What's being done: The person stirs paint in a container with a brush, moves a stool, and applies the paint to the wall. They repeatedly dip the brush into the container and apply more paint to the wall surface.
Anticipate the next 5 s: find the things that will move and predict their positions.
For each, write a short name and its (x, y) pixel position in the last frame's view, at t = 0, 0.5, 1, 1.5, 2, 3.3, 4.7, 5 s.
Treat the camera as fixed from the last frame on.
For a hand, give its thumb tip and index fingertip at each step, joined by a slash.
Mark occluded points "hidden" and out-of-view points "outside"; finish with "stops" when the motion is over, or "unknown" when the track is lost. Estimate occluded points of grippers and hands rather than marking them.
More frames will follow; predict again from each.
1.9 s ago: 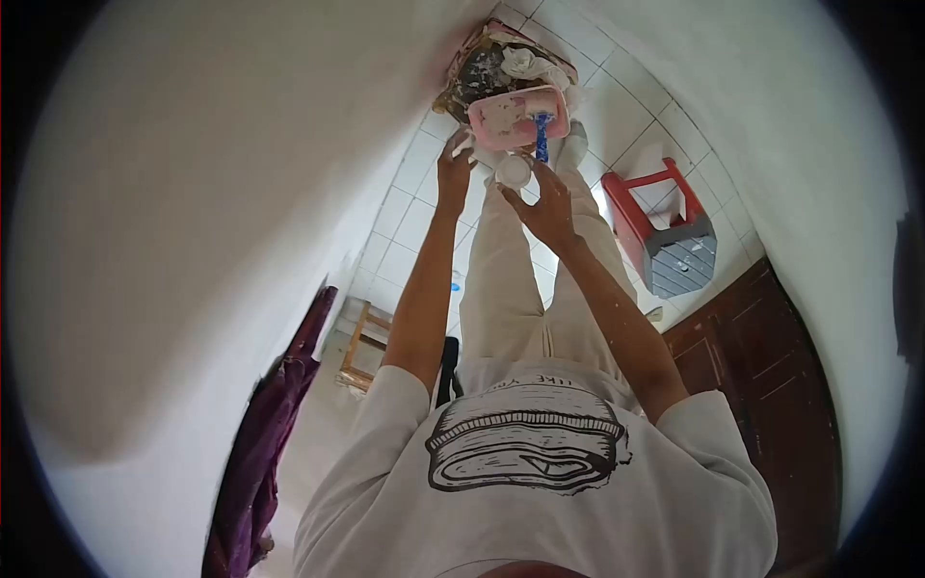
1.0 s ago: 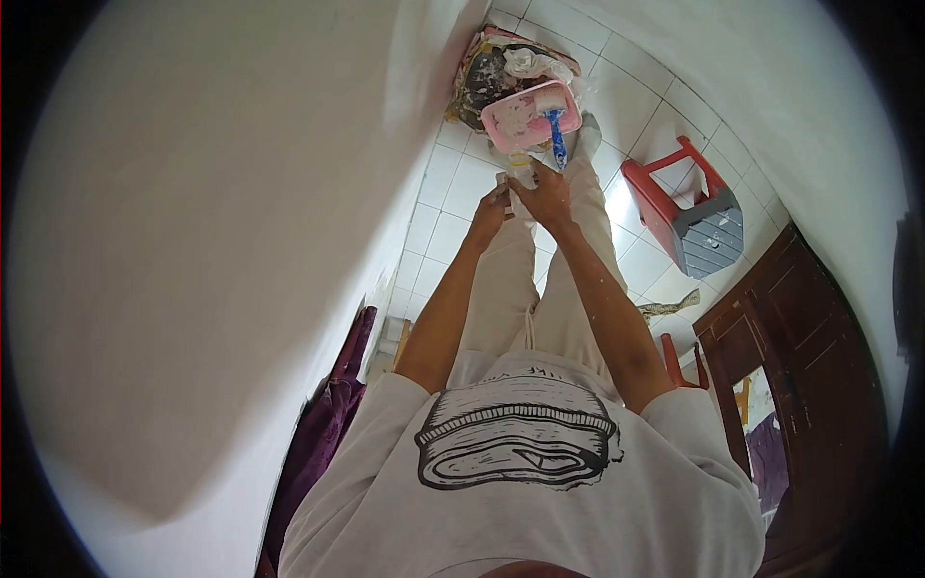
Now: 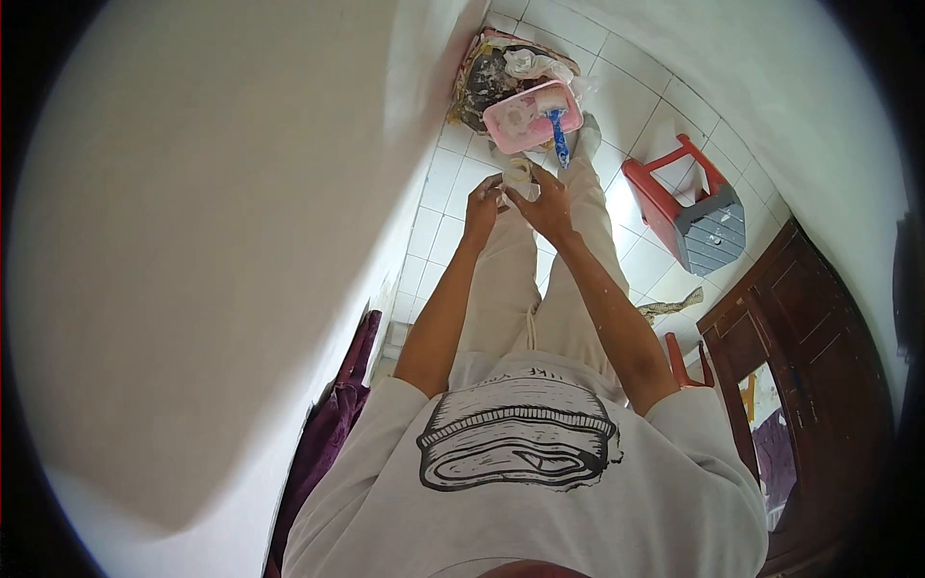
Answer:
pink rectangular plastic container: (532, 116) (532, 116) (532, 116) (531, 115) (547, 148) (739, 453) (758, 409) (749, 396)
blue-handled paintbrush: (556, 124) (556, 124) (556, 124) (556, 124) (556, 124) (796, 495) (754, 498) (778, 486)
small translucent plastic cup: (517, 176) (495, 81) (498, 89) stops
left hand: (500, 185)/(507, 177) (466, 116)/(463, 100) (482, 120)/(467, 101) (499, 136)/(484, 120) (503, 161)/(495, 150) (727, 443)/(765, 349) (723, 371)/(777, 326) (705, 352)/(762, 315)
right hand: (506, 187)/(523, 163) (485, 97)/(507, 67) (496, 106)/(504, 65) (573, 112)/(585, 94) (597, 141)/(597, 132) (835, 451)/(860, 438) (756, 488)/(769, 468) (777, 479)/(796, 455)

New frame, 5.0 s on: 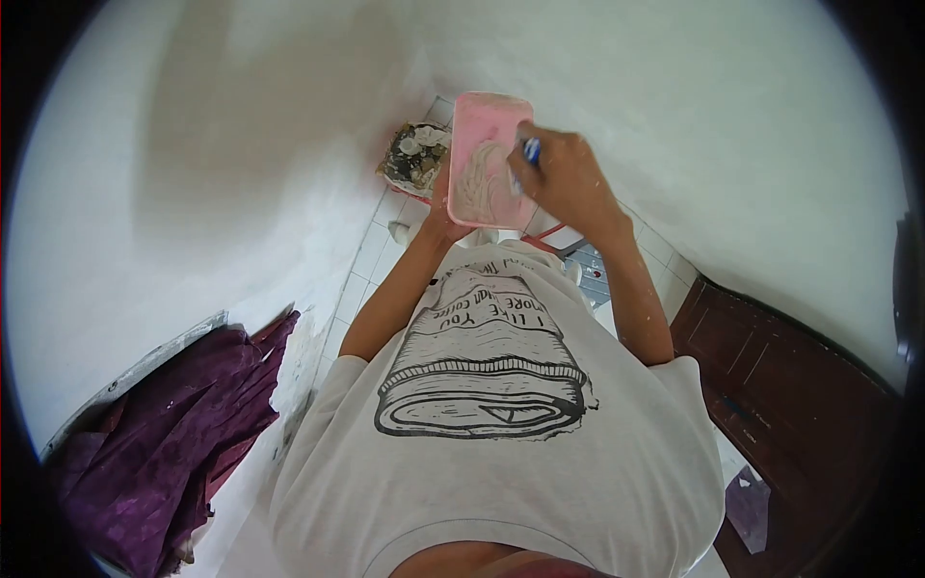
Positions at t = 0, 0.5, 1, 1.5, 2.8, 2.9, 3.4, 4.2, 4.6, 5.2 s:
pink rectangular plastic container: (491, 160) (500, 147) (503, 154) (503, 153) (502, 150) (506, 148) (518, 151) (524, 159) (527, 157) (508, 156)
blue-handled paintbrush: (525, 162) (503, 170) (504, 136) (535, 134) (536, 157) (514, 165) (514, 157) (522, 161) (525, 157) (547, 146)
left hand: (451, 146)/(488, 133) (459, 143)/(494, 127) (462, 140)/(496, 125) (463, 143)/(495, 127) (461, 140)/(493, 122) (463, 141)/(498, 124) (475, 142)/(508, 129) (483, 149)/(518, 135) (487, 145)/(524, 133) (467, 146)/(505, 131)
right hand: (515, 155)/(522, 142) (491, 165)/(499, 152) (499, 126)/(506, 119) (529, 119)/(541, 116) (530, 146)/(543, 149) (511, 155)/(523, 155) (510, 156)/(518, 153) (526, 147)/(535, 156) (531, 147)/(544, 158) (549, 132)/(562, 138)

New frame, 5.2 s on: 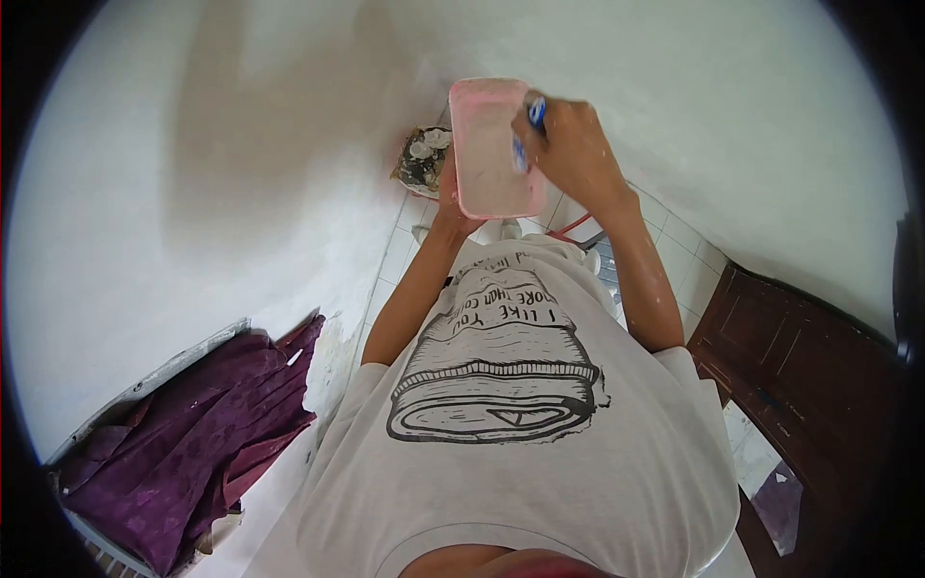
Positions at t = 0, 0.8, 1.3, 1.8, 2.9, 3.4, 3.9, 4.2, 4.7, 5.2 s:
pink rectangular plastic container: (496, 149) (493, 147) (490, 154) (461, 200) (395, 290) (390, 296) (388, 289) (388, 303) stops
blue-handled paintbrush: (526, 133) (529, 145) (492, 173) (471, 215) (371, 290) (383, 298) (380, 306) (367, 298) (375, 300) (384, 326)
left hand: (453, 143)/(491, 124) (451, 146)/(488, 126) (447, 149)/(476, 129) (416, 175)/(466, 160) (352, 251)/(405, 238) (346, 261)/(407, 247) (340, 251)/(395, 246) (338, 271)/(396, 250) (328, 272)/(378, 258) (330, 275)/(387, 257)
right hand: (521, 117)/(537, 123) (522, 128)/(538, 136) (486, 160)/(493, 159) (464, 211)/(467, 205) (368, 291)/(376, 286) (380, 296)/(390, 294) (375, 305)/(387, 299) (363, 297)/(380, 300) (370, 297)/(387, 301) (381, 321)/(397, 327)

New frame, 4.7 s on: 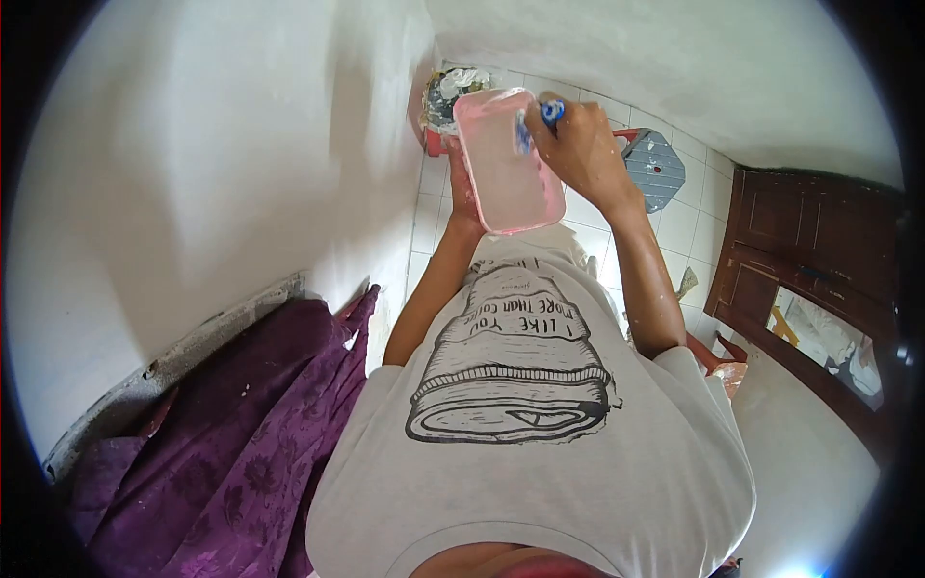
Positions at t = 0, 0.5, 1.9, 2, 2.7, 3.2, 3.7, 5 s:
pink rectangular plastic container: (509, 162) (518, 159) (526, 164) (526, 169) (513, 162) (523, 165) (516, 157) (531, 168)
blue-handled paintbrush: (535, 124) (557, 147) (530, 178) (548, 141) (518, 183) (525, 140) (545, 129) (563, 139)
left hand: (441, 136)/(501, 110) (451, 131)/(510, 110) (463, 132)/(512, 114) (464, 132)/(517, 113) (455, 129)/(508, 112) (462, 124)/(520, 107) (459, 121)/(518, 107) (482, 123)/(531, 117)
right hand: (532, 116)/(548, 124) (556, 137)/(569, 146) (532, 174)/(537, 170) (547, 139)/(551, 139) (518, 172)/(523, 174) (522, 133)/(530, 132) (544, 116)/(552, 117) (559, 134)/(563, 135)

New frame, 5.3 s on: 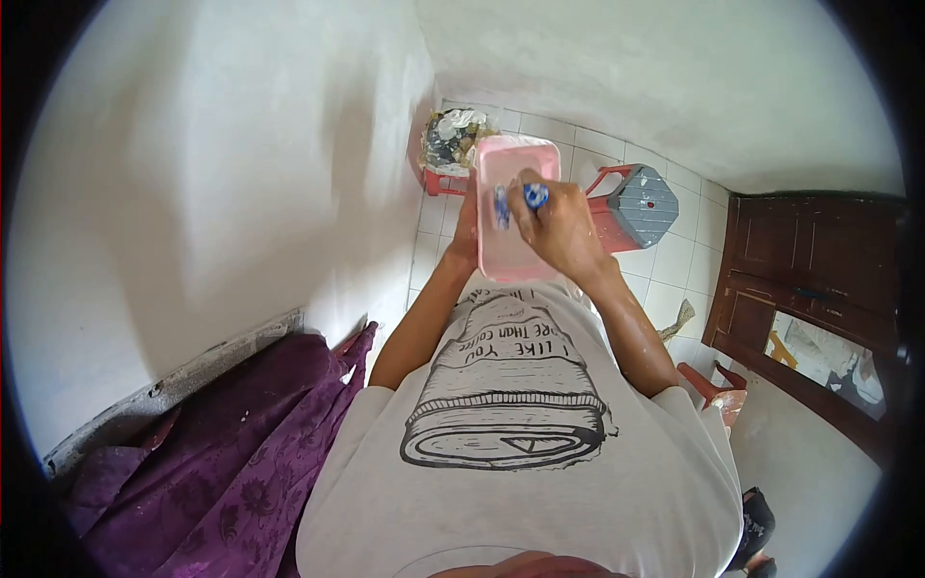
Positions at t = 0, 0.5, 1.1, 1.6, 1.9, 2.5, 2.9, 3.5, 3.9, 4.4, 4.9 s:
pink rectangular plastic container: (517, 208) (521, 210) (522, 212) (507, 205) (509, 204) (506, 200) (508, 203) (490, 198) (503, 205) (508, 203) (490, 205)
blue-handled paintbrush: (516, 201) (524, 179) (546, 169) (536, 174) (505, 183) (508, 192) (503, 171) (487, 198) (495, 172) (492, 175) (503, 160)
left hand: (479, 171)/(520, 162) (474, 168)/(523, 160) (472, 175)/(517, 161) (458, 165)/(508, 147) (458, 170)/(500, 151) (454, 170)/(502, 151) (450, 169)/(498, 145) (437, 171)/(486, 150) (451, 168)/(496, 147) (452, 169)/(495, 154) (439, 176)/(484, 155)
right hand: (514, 196)/(519, 194) (522, 174)/(530, 175) (544, 154)/(555, 164) (534, 166)/(541, 167) (504, 182)/(511, 182) (505, 191)/(513, 188) (495, 174)/(507, 171) (488, 191)/(492, 188) (489, 167)/(500, 166) (483, 166)/(496, 165) (502, 152)/(507, 161)

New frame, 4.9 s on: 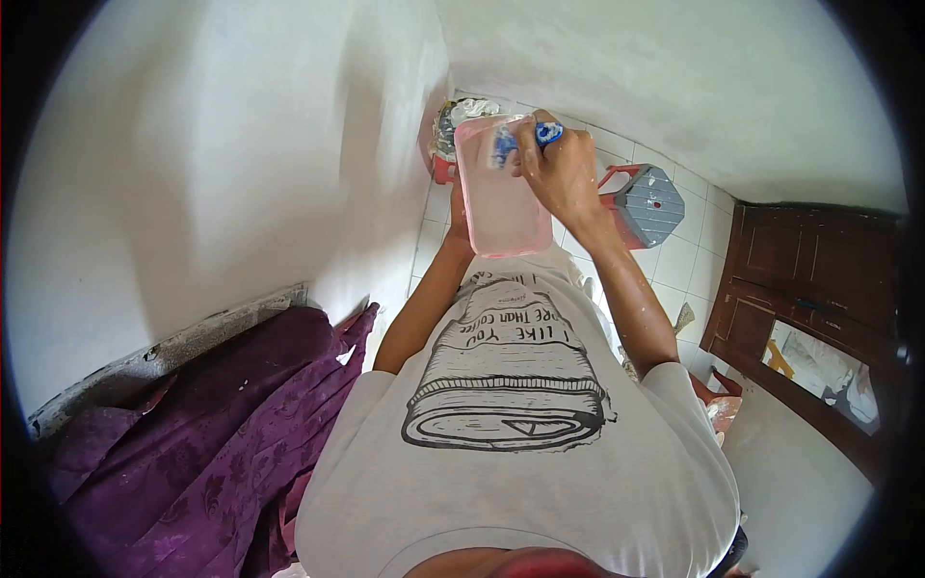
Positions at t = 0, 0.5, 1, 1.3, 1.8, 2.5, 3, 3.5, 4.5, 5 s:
pink rectangular plastic container: (503, 186) (485, 186) (493, 181) (494, 179) (499, 178) (494, 152) (498, 162) (501, 169) (529, 165) (552, 190)
blue-handled paintbrush: (520, 140) (521, 173) (517, 168) (527, 191) (510, 187) (512, 181) (531, 162) (536, 182) (552, 191) (587, 208)
left hand: (454, 155)/(500, 138) (481, 169)/(469, 141) (446, 149)/(486, 131) (445, 144)/(489, 133) (457, 145)/(503, 142) (448, 132)/(493, 121) (446, 133)/(493, 122) (457, 133)/(506, 130) (485, 134)/(531, 131) (513, 158)/(555, 163)
right hand: (520, 132)/(524, 142) (515, 169)/(527, 169) (528, 160)/(522, 164) (554, 198)/(542, 188) (542, 186)/(529, 175) (539, 190)/(528, 173) (565, 180)/(557, 161) (571, 185)/(550, 172) (576, 202)/(561, 185) (604, 220)/(605, 195)

